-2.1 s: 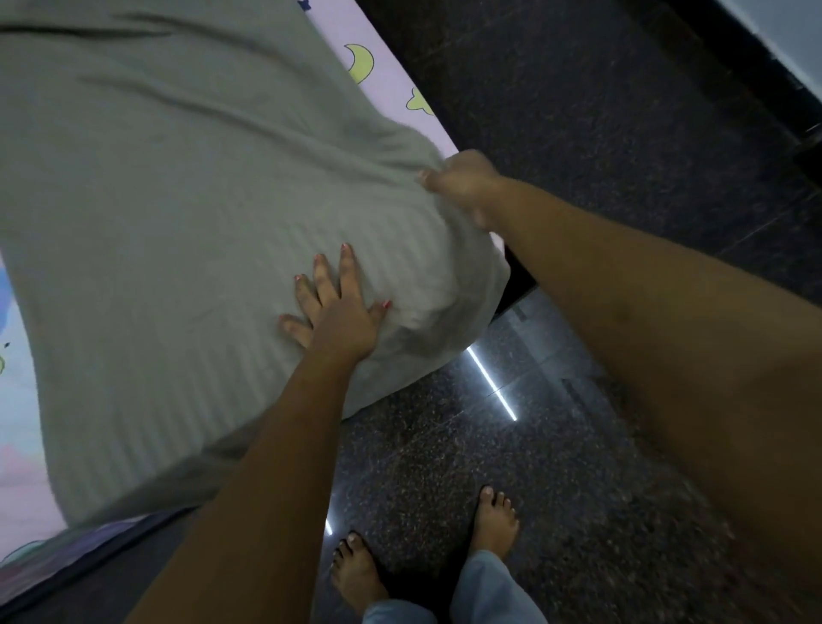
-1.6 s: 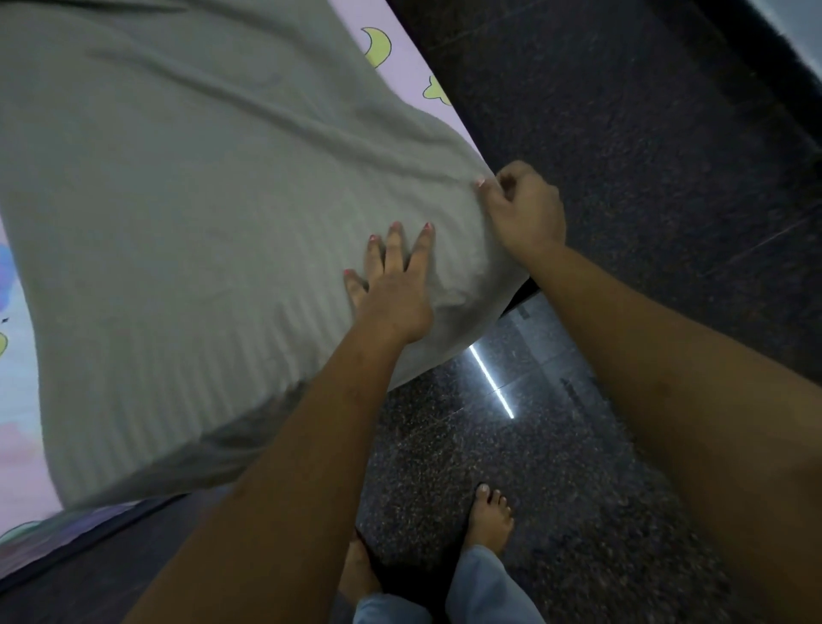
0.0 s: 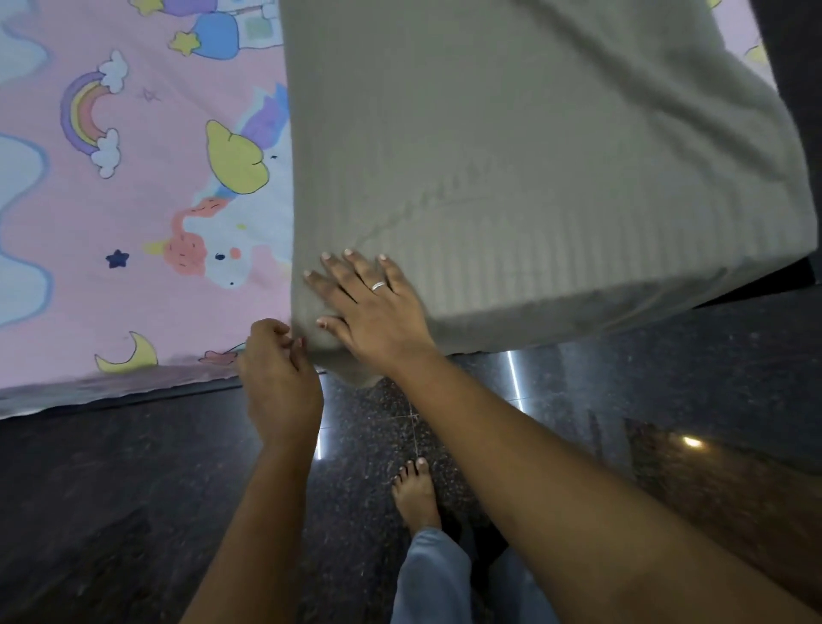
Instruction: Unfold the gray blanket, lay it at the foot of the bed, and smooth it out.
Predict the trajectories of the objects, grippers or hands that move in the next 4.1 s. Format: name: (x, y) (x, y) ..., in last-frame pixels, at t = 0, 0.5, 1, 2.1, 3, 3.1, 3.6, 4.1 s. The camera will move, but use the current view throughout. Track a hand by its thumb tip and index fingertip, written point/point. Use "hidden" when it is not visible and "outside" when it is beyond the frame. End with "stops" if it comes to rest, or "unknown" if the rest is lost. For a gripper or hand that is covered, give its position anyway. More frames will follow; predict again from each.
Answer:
gray striped blanket: (514, 84) (511, 73) (565, 27) outside (504, 12) (506, 4) outside outside
left hand: (295, 342)/(286, 331) (506, 292)/(487, 241) (648, 241)/(610, 192) (656, 127)/(614, 97) (655, 131)/(606, 88) (659, 127)/(605, 84) outside outside
right hand: (328, 318)/(321, 273) (667, 243)/(678, 206) (687, 219)/(701, 172) (647, 41)/(631, 38) outside outside outside outside

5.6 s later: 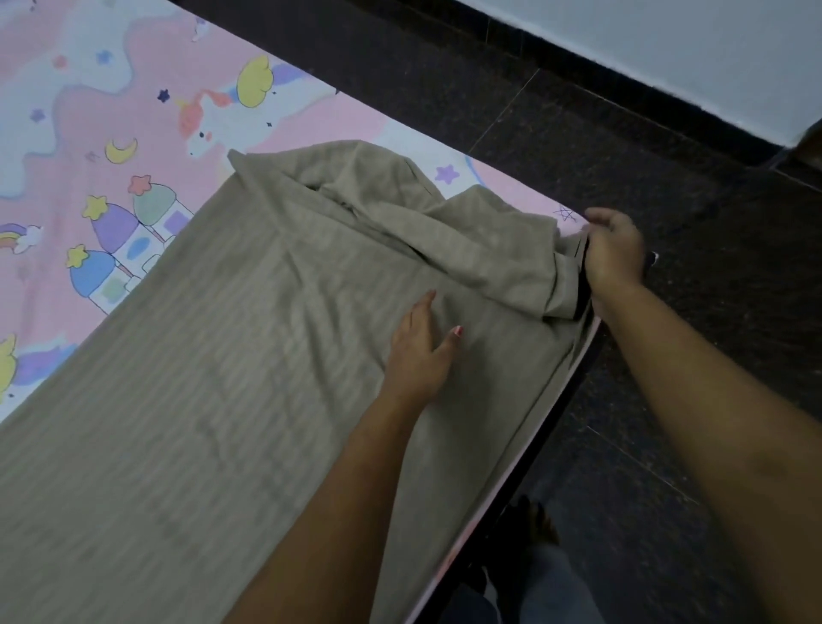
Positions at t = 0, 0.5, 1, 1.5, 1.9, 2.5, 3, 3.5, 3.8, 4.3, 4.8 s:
gray striped blanket: (238, 431) (270, 393) (308, 350) (266, 357) (255, 375) (250, 361) (274, 351) (307, 322) (291, 340) (289, 346) (309, 346)
left hand: (458, 325)/(431, 290) (448, 226)/(449, 236) (461, 186)/(430, 168) (368, 202)/(348, 194) (343, 200)/(315, 192) (376, 186)/(346, 168) (415, 205)/(372, 178) (519, 303)/(508, 266) (488, 291)/(493, 280) (483, 273)/(489, 257) (589, 295)/(551, 240)
right hand: (599, 230)/(586, 210) (476, 218)/(487, 216) (584, 35)/(578, 42) (527, 133)/(536, 118) (379, 140)/(397, 127) (422, 77)/(437, 42) (500, 163)/(505, 171) (564, 191)/(572, 179) (569, 219)/(581, 191) (527, 231)/(531, 218) (615, 223)/(595, 229)

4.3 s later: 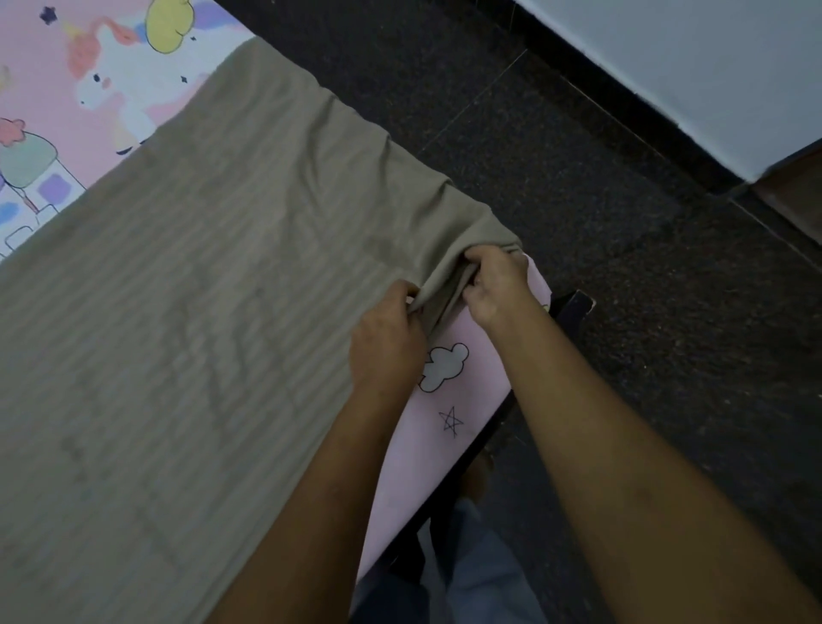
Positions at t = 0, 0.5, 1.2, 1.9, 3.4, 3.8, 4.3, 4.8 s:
gray striped blanket: (161, 380) (187, 381) (208, 369) (135, 451) outside outside outside (105, 527)
left hand: (403, 310)/(414, 291) (512, 349)/(483, 280) (514, 391)/(529, 323) (389, 542)/(393, 462) outside outside outside outside
right hand: (461, 262)/(471, 244) (552, 271)/(533, 270) (546, 306)/(592, 304) (419, 460)/(440, 448) outside outside outside outside

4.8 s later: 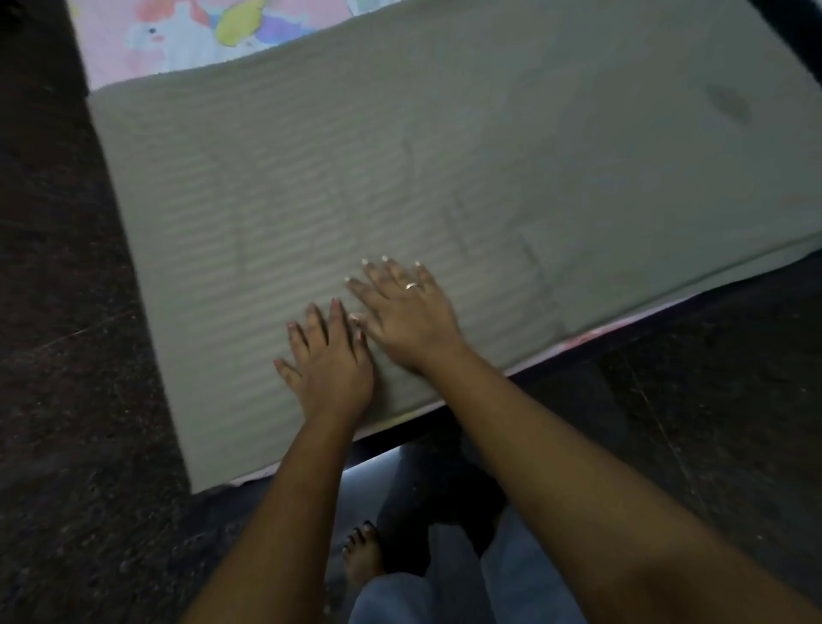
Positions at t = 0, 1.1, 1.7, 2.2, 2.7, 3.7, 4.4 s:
gray striped blanket: (450, 187) (500, 153) (505, 139) (518, 126) (524, 114) (569, 93) (541, 105)
left hand: (355, 330)/(330, 298) (680, 224)/(632, 193) (737, 191)/(686, 149) (738, 120)/(687, 92) (657, 65)/(620, 35) (659, 12)/outside (747, 130)/(689, 109)
right hand: (357, 314)/(355, 279) (818, 143)/outside (795, 75)/(815, 65) (767, 34)/(765, 40) (648, 7)/outside outside outside

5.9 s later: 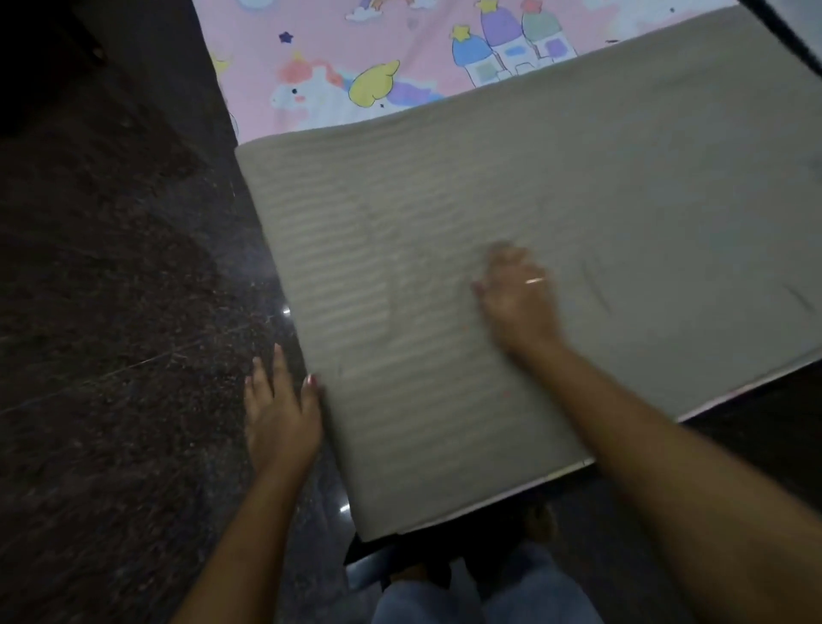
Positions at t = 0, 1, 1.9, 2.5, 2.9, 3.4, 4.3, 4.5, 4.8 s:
gray striped blanket: (578, 244) (568, 218) (549, 211) (561, 199) (491, 199) (467, 197) (514, 234) (510, 231) (518, 232)
left hand: (308, 378)/(275, 348) (490, 218)/(470, 188) (413, 225)/(383, 207) (417, 227)/(388, 211) (286, 212)/(280, 194) (235, 221)/(230, 209) (256, 255)/(250, 239) (249, 265)/(246, 248) (274, 285)/(270, 268)
right hand: (479, 280)/(502, 250) (683, 170)/(717, 154) (622, 95)/(647, 80) (463, 130)/(479, 108) (273, 170)/(290, 135) (287, 165)/(303, 136) (248, 286)/(250, 251) (315, 266)/(331, 245) (394, 295)/(422, 270)

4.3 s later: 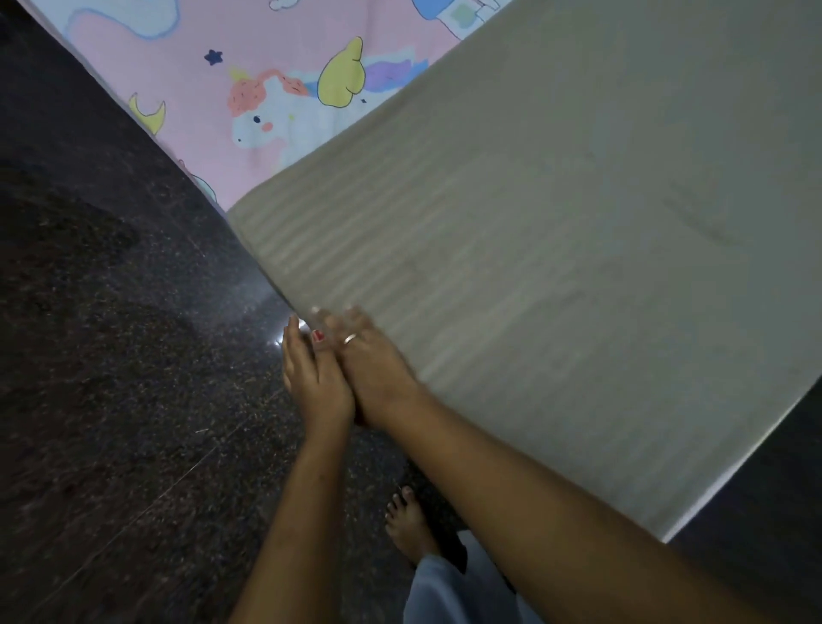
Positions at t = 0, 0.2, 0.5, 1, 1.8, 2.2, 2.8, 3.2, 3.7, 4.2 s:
gray striped blanket: (610, 199) (622, 199) (623, 196) (609, 225) (577, 191) (620, 175) (629, 185) (634, 178) (666, 172) (719, 162)
left hand: (311, 334)/(290, 316) (310, 349)/(291, 328) (353, 362)/(329, 340) (309, 378)/(293, 358) (266, 368)/(251, 348) (378, 314)/(349, 282) (538, 291)/(484, 264) (558, 287)/(506, 268) (734, 314)/(656, 297) (810, 307)/(728, 287)
right hand: (318, 372)/(297, 330) (393, 322)/(391, 288) (485, 317)/(496, 274) (401, 332)/(395, 296) (328, 272)/(332, 222) (368, 283)/(362, 250) (562, 216)/(557, 185) (744, 150)/(738, 118) (692, 295)/(655, 274) outside

